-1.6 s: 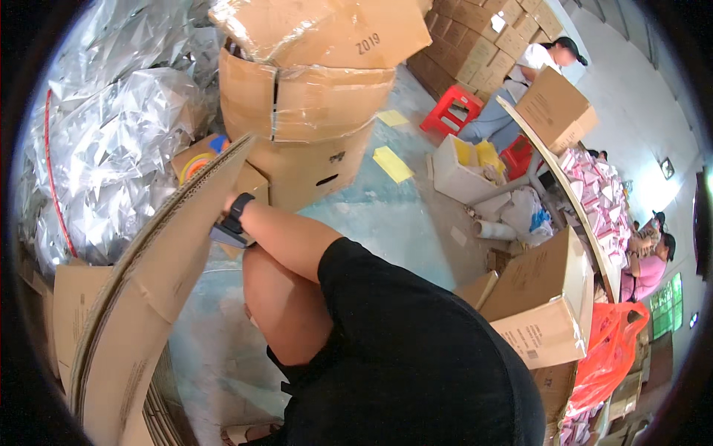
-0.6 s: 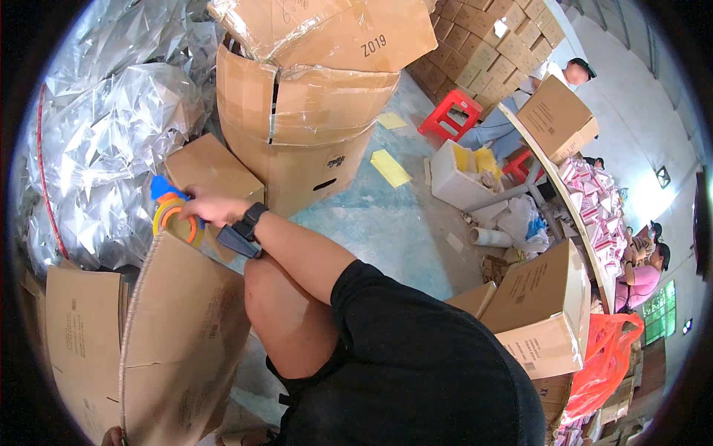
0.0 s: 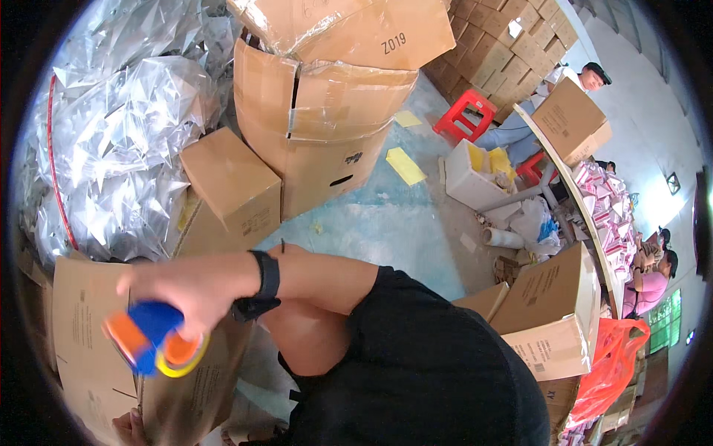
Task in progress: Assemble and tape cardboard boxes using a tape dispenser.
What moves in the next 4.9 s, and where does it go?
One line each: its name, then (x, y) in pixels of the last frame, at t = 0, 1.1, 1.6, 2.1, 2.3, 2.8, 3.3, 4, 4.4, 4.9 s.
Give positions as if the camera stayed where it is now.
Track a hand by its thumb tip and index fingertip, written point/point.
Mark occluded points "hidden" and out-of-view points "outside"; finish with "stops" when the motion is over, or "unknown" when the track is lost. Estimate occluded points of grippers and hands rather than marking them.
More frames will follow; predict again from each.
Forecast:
blue and orange tape dispenser: (158, 338) (281, 394) (193, 390) (234, 403) (233, 403) (266, 366) (272, 369) (217, 292) (232, 336) (180, 259)
brown cardboard box: (198, 357) (188, 337) (200, 304) (205, 334) (193, 344) (200, 353) (178, 350) (194, 355) (197, 352) (181, 350)
left hand: (136, 410)/(145, 437) (140, 415)/(133, 412) (171, 418)/(167, 405) (143, 402)/(146, 398) (134, 401)/(137, 398) outside outside (168, 437)/outside (193, 409)/(203, 421) (206, 433)/(181, 396)
right hand: (182, 333)/(153, 305) (296, 374)/(267, 373) (217, 370)/(177, 356) (250, 389)/(201, 372) (253, 389)/(226, 381) (290, 367)/(260, 345) (300, 364)/(270, 348) (223, 291)/(194, 293) (233, 330)/(224, 334) (190, 254)/(168, 244)

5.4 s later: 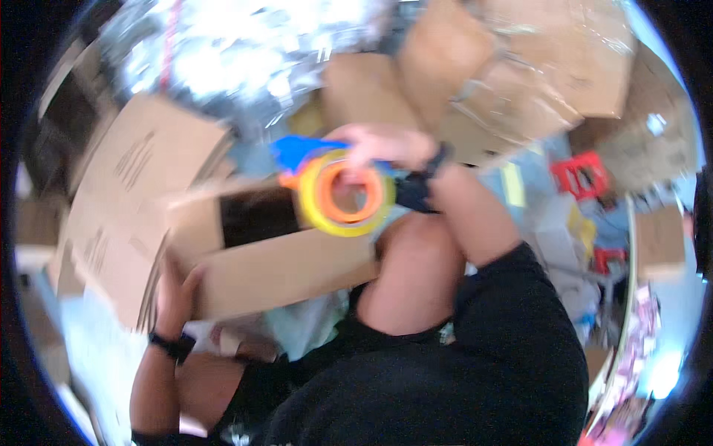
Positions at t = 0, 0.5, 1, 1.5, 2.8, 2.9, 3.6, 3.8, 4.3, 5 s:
blue and orange tape dispenser: (336, 185) (304, 218) (330, 183) (321, 186) (266, 221) (261, 227) (238, 243) (249, 242) (220, 254) (387, 192)
brown cardboard box: (273, 245) (264, 241) (257, 244) (256, 252) (243, 267) (243, 268) (240, 281) (240, 281) (261, 262) (262, 240)
left hand: (198, 270)/(175, 243) (163, 241)/(165, 235) (166, 235)/(174, 234) (158, 243)/(171, 240) (194, 240)/(185, 229) (196, 241)/(185, 229) (201, 228)/(219, 235) (161, 244)/(171, 255) (187, 245)/(191, 255) (174, 232)/(184, 253)
right hand: (346, 178)/(318, 177) (309, 218)/(307, 221) (331, 182)/(339, 180) (329, 186)/(326, 187) (295, 240)/(254, 190) (291, 238)/(248, 191) (272, 247)/(212, 225) (281, 244)/(221, 225) (228, 251)/(210, 245) (411, 203)/(369, 182)

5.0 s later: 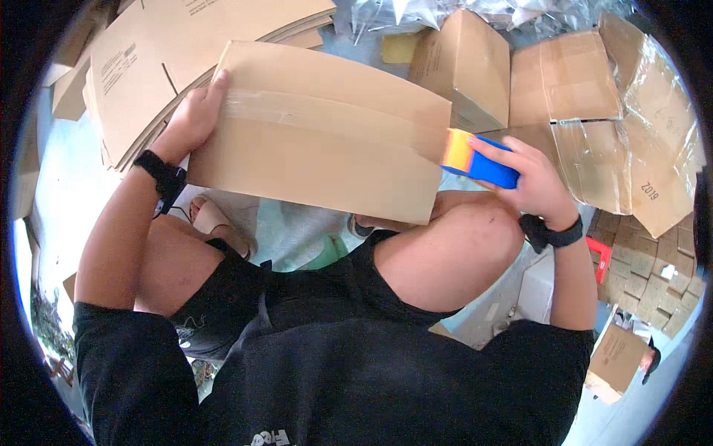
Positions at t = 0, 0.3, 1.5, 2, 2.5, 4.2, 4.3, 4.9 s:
blue and orange tape dispenser: (479, 159) (496, 177) (481, 55) (405, 258) (367, 310) (440, 304) (440, 303) (373, 269)
brown cardboard box: (321, 128) (328, 132) (327, 110) (401, 141) (369, 180) (369, 180) (369, 180) (376, 161)
left hand: (224, 74)/(219, 103) (223, 70)/(223, 99) (206, 97)/(200, 140) (314, 203)/(308, 234) (325, 271)/(327, 274) (242, 121)/(227, 146) (246, 120)/(230, 147) (318, 136)/(286, 144)
right hand: (490, 183)/(471, 140) (506, 195)/(489, 164) (474, 64)/(486, 43) (431, 288)/(407, 238) (392, 352)/(371, 305) (459, 328)/(442, 290) (458, 327)/(441, 290) (395, 280)/(389, 261)

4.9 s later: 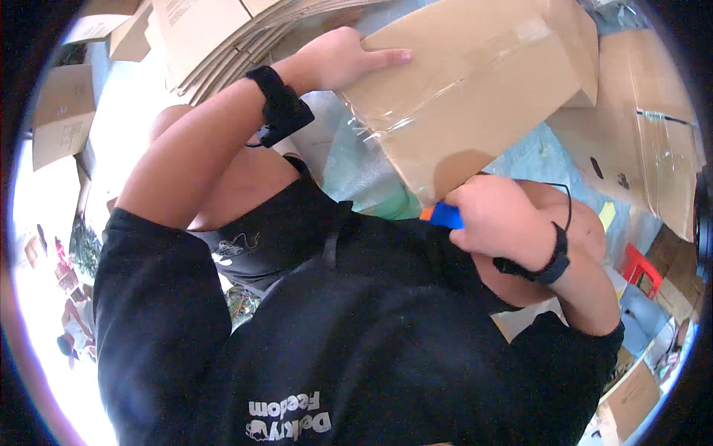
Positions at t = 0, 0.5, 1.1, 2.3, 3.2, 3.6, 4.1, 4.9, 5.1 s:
blue and orange tape dispenser: (444, 215) (363, 154) outside (561, 40) (505, 68) (547, 118) (538, 98) (546, 129) (551, 140)
brown cardboard box: (462, 95) (442, 43) (455, 23) (486, 48) (425, 59) (450, 76) (445, 58) (483, 21) (483, 21)
left hand: (400, 62)/(365, 72) (358, 70)/(318, 29) (359, 48)/(351, 7) (405, 89)/(365, 62) (336, 12)/(327, 31) (396, 78)/(413, 95) (394, 72)/(388, 47) unknown
right hand: (466, 232)/(462, 210) (394, 189)/(390, 180) outside (579, 41)/(563, 41) (517, 71)/(497, 54) (560, 124)/(541, 98) (551, 116)/(533, 100) (560, 154)/(545, 120) (563, 153)/(554, 118)

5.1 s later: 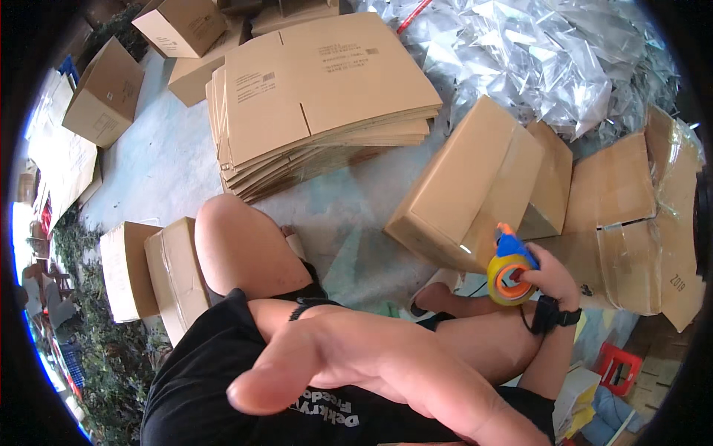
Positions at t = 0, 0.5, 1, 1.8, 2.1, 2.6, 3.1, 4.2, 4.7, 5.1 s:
blue and orange tape dispenser: (511, 269) (490, 270) (498, 269) (508, 329) (488, 306) (496, 307) (500, 304) (505, 308) (491, 296) (514, 280)
left hand: (227, 405)/outside (235, 389)/outside (283, 375)/(546, 441) (491, 272)/(491, 275) (476, 260)/(471, 268) (419, 195)/(415, 200) (378, 167)/(373, 171) (477, 248)/(479, 201) (469, 243)/(475, 199) (464, 269)/(474, 218)
right hand: (519, 278)/(516, 251) (501, 280)/(497, 255) (503, 290)/(505, 259) (495, 352)/(546, 303) (491, 334)/(520, 282) (503, 332)/(502, 297) (510, 328)/(505, 294) (511, 334)/(507, 296) (501, 307)/(491, 269) (525, 283)/(519, 263)

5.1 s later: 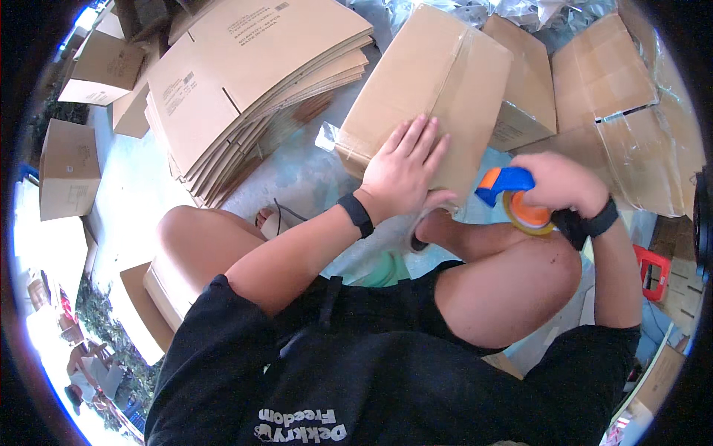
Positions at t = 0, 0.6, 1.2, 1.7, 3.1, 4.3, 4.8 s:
blue and orange tape dispenser: (516, 197) (462, 243) (448, 232) (461, 177) (662, 322) (451, 95) (443, 98)
brown cardboard box: (426, 106) (424, 108) (427, 101) (431, 90) hidden outside outside
flattened brown cardboard box: (245, 67) (245, 67) (245, 67) (245, 67) (245, 67) (246, 55) (244, 36)
left hand: (452, 198)/(446, 136) (438, 201)/(452, 167) (351, 98)/(353, 105) (358, 98)/(359, 92) unknown
right hand: (529, 198)/(517, 176) (479, 241)/(456, 221) (463, 229)/(434, 212) (488, 180)/(453, 148) (588, 77)/(576, 48) (455, 93)/(460, 77) (446, 93)/(451, 84)

